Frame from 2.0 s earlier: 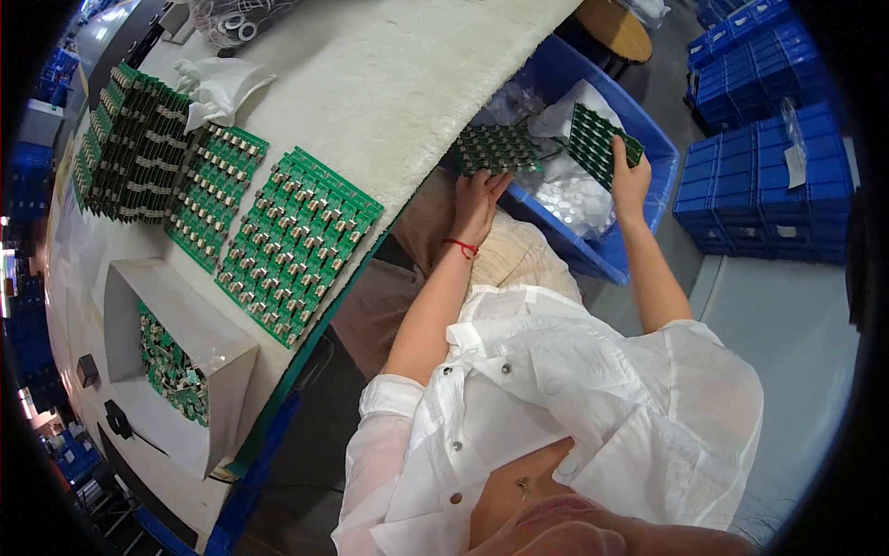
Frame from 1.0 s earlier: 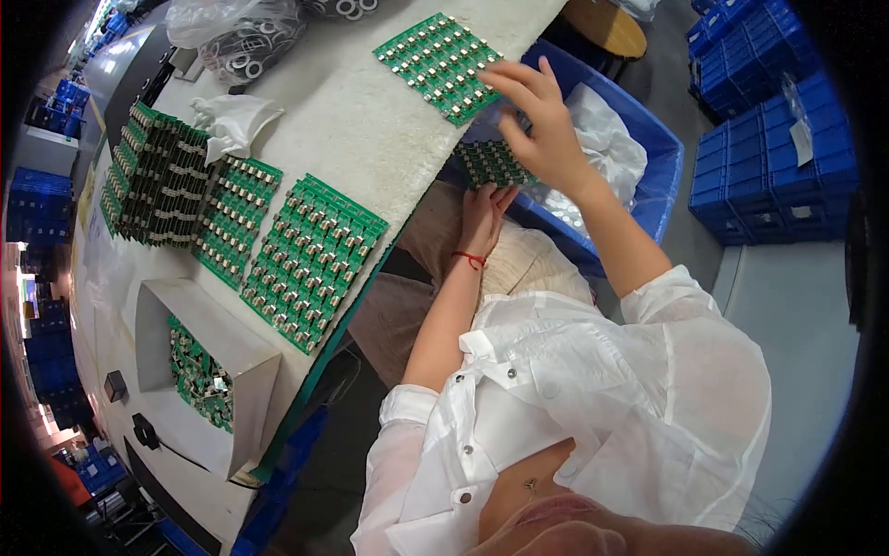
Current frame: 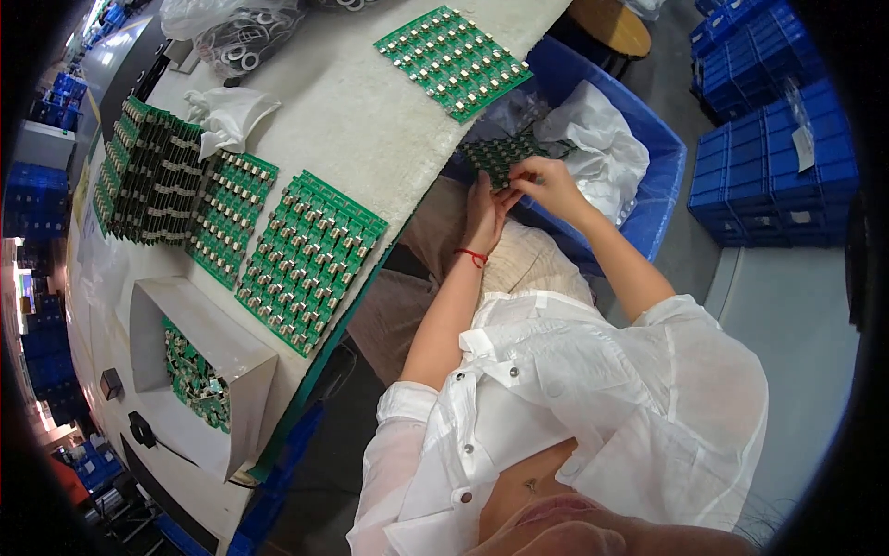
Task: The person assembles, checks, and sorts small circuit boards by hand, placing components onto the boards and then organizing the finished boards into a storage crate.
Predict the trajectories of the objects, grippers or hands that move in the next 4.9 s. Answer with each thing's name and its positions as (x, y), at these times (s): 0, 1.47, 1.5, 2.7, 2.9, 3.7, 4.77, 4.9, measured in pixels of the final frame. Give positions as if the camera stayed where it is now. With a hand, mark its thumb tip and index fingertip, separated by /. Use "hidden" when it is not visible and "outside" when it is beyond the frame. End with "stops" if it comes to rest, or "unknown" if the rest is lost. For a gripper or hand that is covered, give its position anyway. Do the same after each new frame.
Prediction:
green circuit board panel: (501, 157) (502, 155) (502, 155) (504, 155) (506, 155) (506, 150) (354, 212) (287, 261)
left hand: (482, 170)/(504, 169) (491, 170)/(504, 167) (492, 170)/(504, 167) (490, 170)/(502, 169) (489, 169)/(499, 166) (488, 170)/(495, 161) (510, 176)/(522, 165) (507, 178)/(516, 164)
right hand: (517, 181)/(513, 176) (536, 190)/(536, 184) (536, 191)/(536, 185) (561, 155)/(564, 156) (562, 170)/(562, 161) (564, 161)/(569, 152) (374, 144)/(366, 91) (287, 212)/(272, 152)

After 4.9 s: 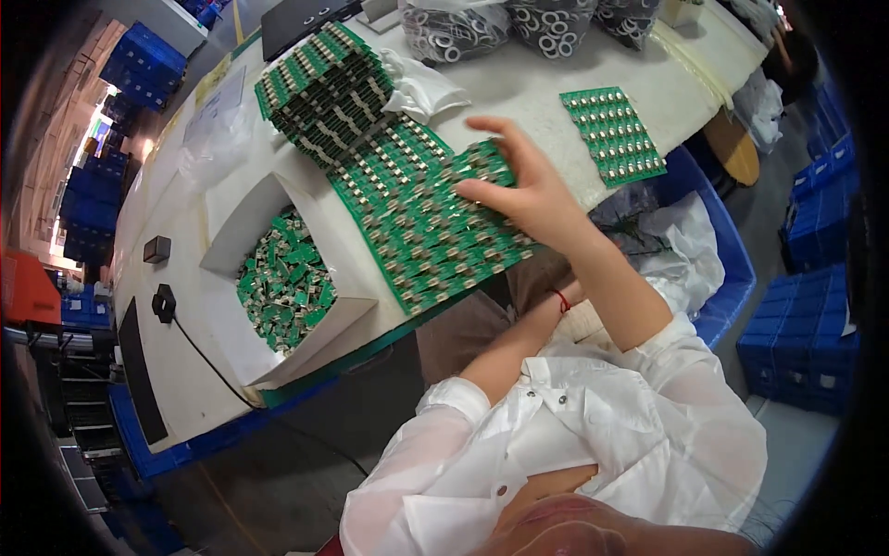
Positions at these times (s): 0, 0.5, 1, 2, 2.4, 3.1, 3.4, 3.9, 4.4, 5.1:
green circuit board panel: (611, 135) (611, 135) (611, 135) (611, 135) (611, 135) (611, 135) (610, 133) (704, 167) (684, 236) (622, 258)
green circuit board panel: (451, 222) (437, 241) (448, 236) stops
green circuit board panel: (386, 163) (386, 163) (390, 164) (509, 80) (619, 281) (621, 283) (633, 288) (635, 270) (626, 258) (603, 262)
left hand: (607, 251)/(617, 242) (606, 263)/(614, 245) (609, 242)/(621, 241) (603, 247)/(614, 240) (610, 249)/(625, 257) (607, 244)/(610, 247) (614, 250)/(614, 252) (606, 246)/(598, 248) (599, 258)/(604, 245) (606, 251)/(605, 233)
right hand: (469, 187)/(470, 137) (451, 199)/(454, 166) (449, 170)/(438, 153) (617, 81)/(601, 70) (647, 221)/(642, 225) (671, 202)/(673, 185) (635, 194)/(630, 156) (709, 196)/(720, 178) (698, 259)/(696, 241) (627, 296)/(624, 271)

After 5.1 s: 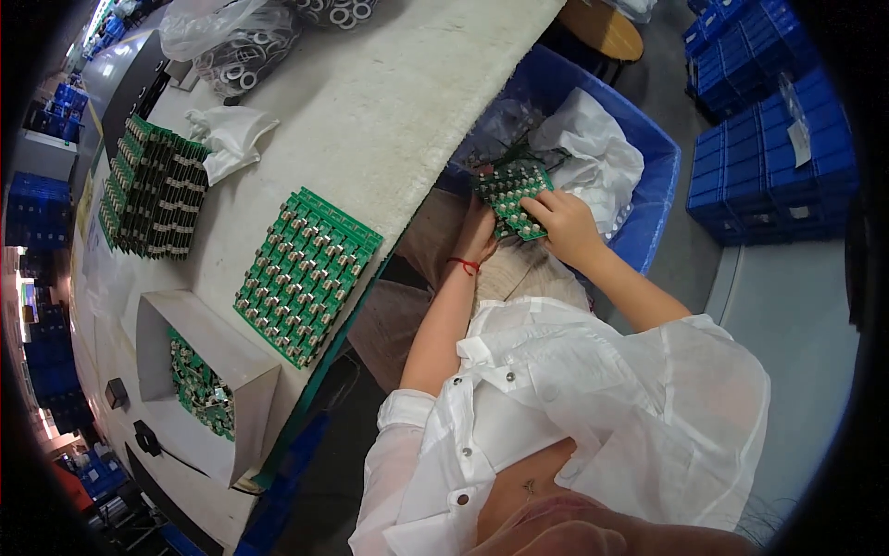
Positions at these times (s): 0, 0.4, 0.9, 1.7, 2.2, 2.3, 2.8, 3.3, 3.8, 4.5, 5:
green circuit board panel: (517, 195) (528, 187) (562, 164) (570, 152) (611, 67) (538, 34) (485, 35) stops
green circuit board panel: (503, 203) (514, 209) (520, 196) (521, 199) (535, 228) (538, 241) (532, 243) (508, 247) (516, 245) (521, 225) (526, 222)
left hand: (501, 190)/(494, 171) (506, 199)/(495, 172) (502, 202)/(491, 170) (500, 202)/(492, 171) (512, 221)/(521, 195) (514, 226)/(527, 201) (498, 236)/(512, 210) (473, 239)/(483, 213) (482, 233)/(498, 207) (467, 195)/(492, 199) (478, 192)/(501, 197)
right hand: (542, 228)/(526, 206) (540, 207)/(541, 188) (582, 174)/(581, 166) (587, 149)/(592, 154) (608, 98)/(615, 88) (574, 70)/(569, 49) (573, 91)/(566, 65) (457, 167)/(457, 159) (507, 174)/(499, 158) (529, 148)/(527, 135) (536, 143)/(534, 124)

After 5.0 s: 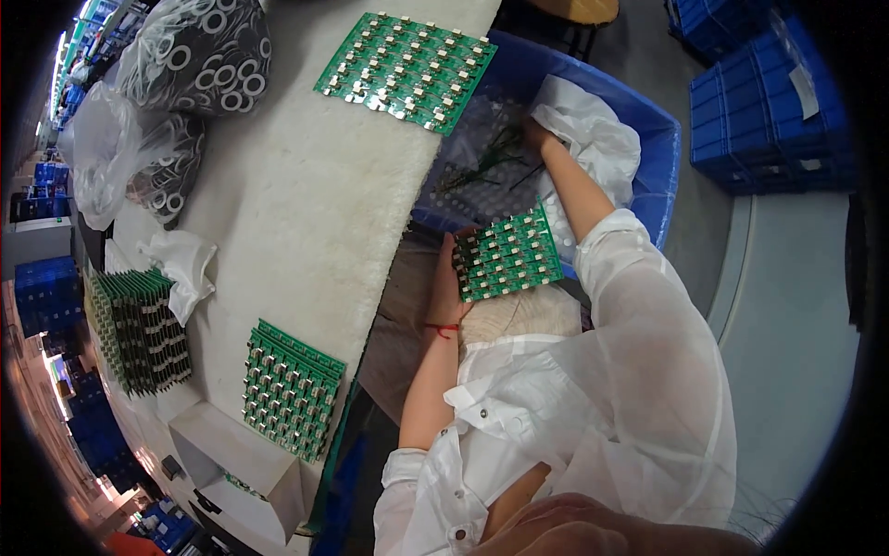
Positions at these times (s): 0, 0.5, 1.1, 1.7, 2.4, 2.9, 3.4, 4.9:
green circuit board panel: (508, 256) (529, 264) (532, 270) (533, 270) (535, 268) (539, 264) (509, 276) (528, 259)
small green circuit board piece: hidden (524, 135) (524, 195) (527, 181) (537, 162) (538, 193) (274, 252) (278, 275)
left hand: (450, 233)/(477, 232) (485, 223)/(496, 232) (503, 228)/(503, 212) (506, 228)/(508, 221) (509, 227)/(513, 215) (514, 227)/(509, 201) (503, 223)/(498, 200) (489, 214)/(504, 217)
right hand: (515, 132)/(509, 111) (514, 147)/(516, 140) (511, 217)/(511, 215) (518, 213)/(518, 199) (518, 186)/(523, 171) (531, 221)/(535, 211) (269, 281)/(287, 274) (507, 221)/(502, 204)

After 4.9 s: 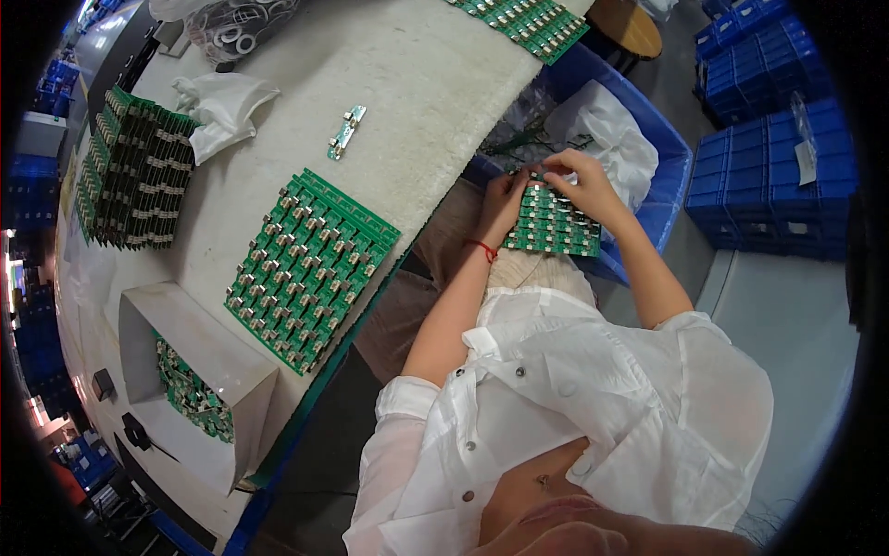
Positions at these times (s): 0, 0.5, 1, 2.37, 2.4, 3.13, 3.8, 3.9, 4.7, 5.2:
green circuit board panel: (525, 17) (525, 17) (525, 17) (517, 23) (522, 26) (566, 166) (535, 186) (545, 184) (556, 178) (573, 150)
green circuit board panel: (554, 220) (553, 220) (553, 232) (557, 193) (557, 193) (543, 192) (516, 196) (520, 195) (521, 187) (532, 179)
narrow circuit board strip: hidden hidden (542, 166) (359, 161) stops
left hand: (528, 170)/(537, 181) (526, 168)/(538, 172) (538, 176)/(547, 169) (527, 197)/(509, 156) (528, 197)/(510, 156) (525, 179)/(517, 152) (520, 178)/(512, 155) (520, 178)/(511, 155) (518, 180)/(508, 151) (516, 178)/(506, 150)
right hand: (546, 178)/(544, 162) (563, 153)/(568, 144) (568, 172)/(569, 167) (569, 65)/(559, 32) (571, 68)/(560, 35) (597, 191)/(587, 170) (552, 215)/(548, 190) (554, 199)/(557, 181) (579, 206)/(569, 189) (585, 166)/(590, 159)

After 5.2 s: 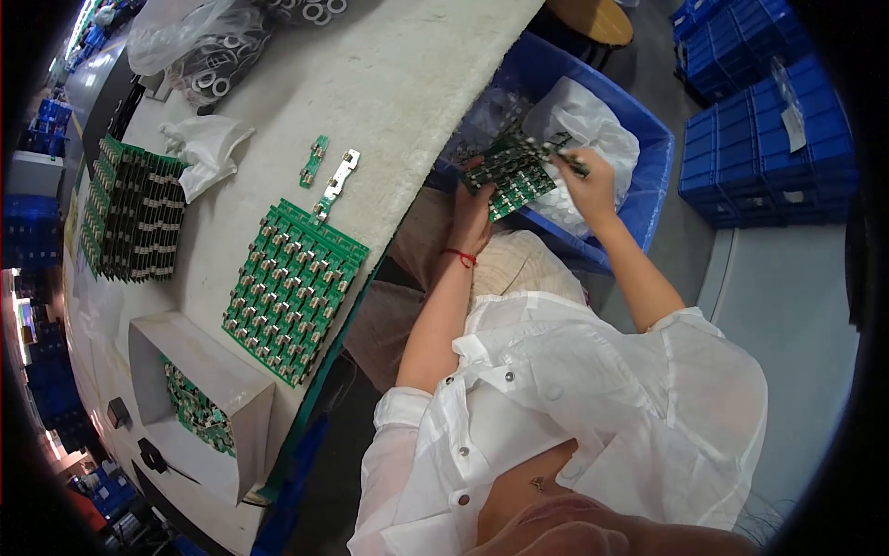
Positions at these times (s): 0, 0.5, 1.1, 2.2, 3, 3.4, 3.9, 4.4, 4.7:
green circuit board panel: (547, 150) (519, 181) (523, 178) (543, 166) (511, 185) (507, 189) (561, 141) (531, 182) (551, 155)
green circuit board panel: (511, 183) (490, 185) (503, 193) (505, 182) (482, 181) (480, 182) (502, 173) (488, 173) (502, 170)
right hand: (561, 164)/(565, 157) (550, 210)/(547, 196) (530, 189)/(540, 181) (557, 180)/(563, 167) (546, 222)/(541, 204) (537, 229)/(528, 210) (577, 137)/(576, 143) (564, 211)/(552, 194) (564, 167)/(572, 162)

